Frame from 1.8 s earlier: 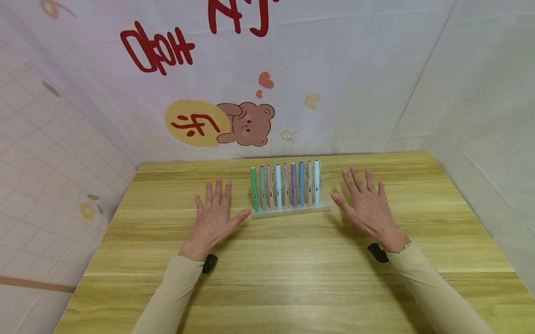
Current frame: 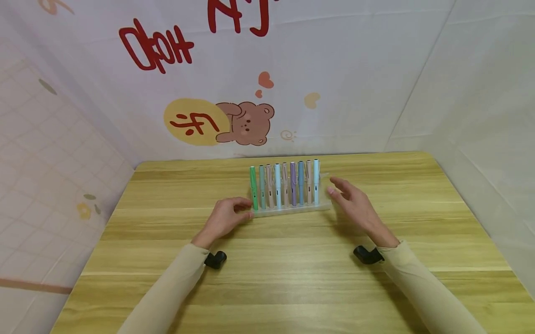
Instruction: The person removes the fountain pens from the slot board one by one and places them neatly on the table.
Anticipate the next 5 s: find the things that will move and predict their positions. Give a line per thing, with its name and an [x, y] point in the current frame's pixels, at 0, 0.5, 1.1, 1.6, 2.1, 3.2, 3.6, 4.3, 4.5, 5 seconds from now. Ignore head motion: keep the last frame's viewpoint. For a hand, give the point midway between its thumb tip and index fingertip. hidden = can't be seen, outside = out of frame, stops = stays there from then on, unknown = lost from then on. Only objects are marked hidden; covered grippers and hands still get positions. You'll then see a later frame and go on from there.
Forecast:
light blue fountain pen: [316, 182] [316, 182] [316, 182] [316, 183] [317, 183] [321, 172] [327, 171] [335, 180] [337, 181] [346, 175]
right hand: [332, 184] [325, 187] [321, 188] [318, 190] [318, 192] [321, 180] [327, 178] [334, 188] [336, 189] [345, 184]

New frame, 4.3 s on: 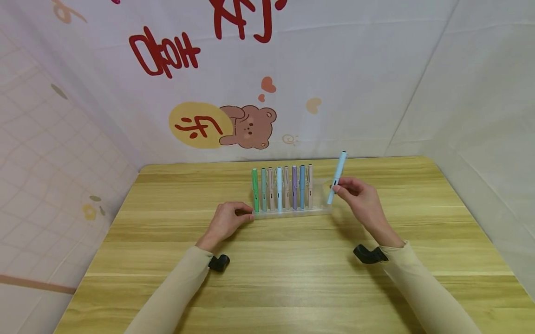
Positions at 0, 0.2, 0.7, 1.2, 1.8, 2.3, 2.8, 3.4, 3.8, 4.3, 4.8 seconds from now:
light blue fountain pen: [337, 177] [339, 178] [349, 171] [357, 172] [360, 176] [361, 181] [361, 185] [357, 191] [352, 193] [347, 194] [347, 194]
right hand: [336, 186] [338, 186] [347, 181] [354, 183] [357, 186] [359, 191] [359, 195] [356, 200] [349, 202] [344, 203] [344, 203]

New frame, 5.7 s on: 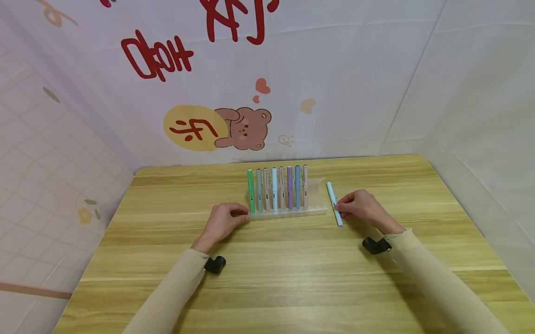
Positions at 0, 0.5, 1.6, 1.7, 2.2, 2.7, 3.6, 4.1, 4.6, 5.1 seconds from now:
light blue fountain pen: [334, 203] [329, 184] stops
right hand: [337, 210] [339, 207] [322, 195] [319, 195] [311, 194] [307, 194] [305, 195] [306, 195] [306, 192] [308, 190]

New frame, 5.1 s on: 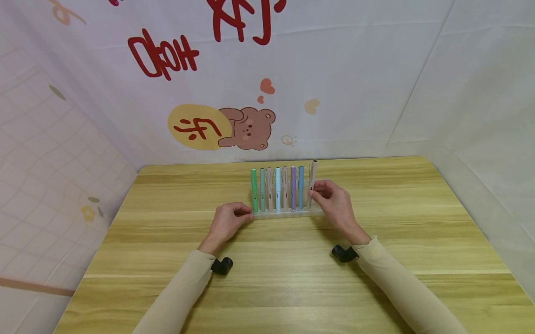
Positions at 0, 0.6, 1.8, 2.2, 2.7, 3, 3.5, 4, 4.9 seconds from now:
beige fountain pen: [312, 184] [319, 182] [344, 181] [352, 182] [355, 186] [356, 189] [356, 192] [354, 196] [349, 199]
right hand: [311, 190] [318, 187] [343, 188] [351, 188] [356, 191] [357, 194] [358, 197] [356, 200] [351, 204]

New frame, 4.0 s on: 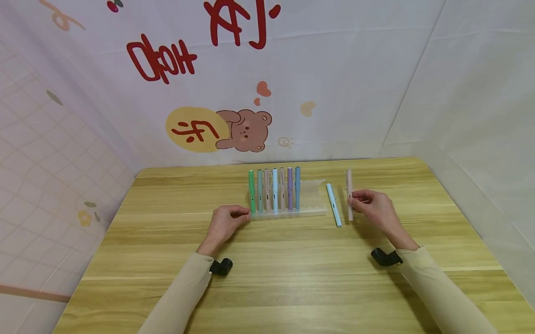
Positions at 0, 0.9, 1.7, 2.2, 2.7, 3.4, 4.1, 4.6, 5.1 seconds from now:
beige fountain pen: [349, 196] [345, 198] [341, 201] [341, 201] [341, 200] stops
right hand: [352, 199] [347, 204] [343, 207] [344, 209] [345, 209] [344, 210] [350, 201] [345, 192] [327, 192]

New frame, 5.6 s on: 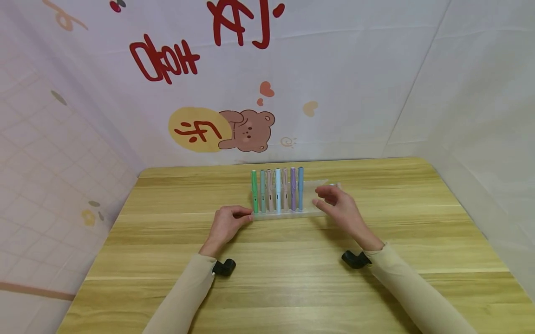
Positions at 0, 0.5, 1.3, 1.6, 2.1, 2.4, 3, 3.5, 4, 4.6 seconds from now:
steel blue fountain pen: [301, 188] [301, 188] [301, 189] [301, 188] [301, 188] [304, 187] [309, 183] [318, 182] [328, 182] [342, 182]
right hand: [316, 196] [307, 193] [302, 196] [301, 197] [302, 196] [304, 194] [309, 189] [318, 187] [329, 187] [341, 187]

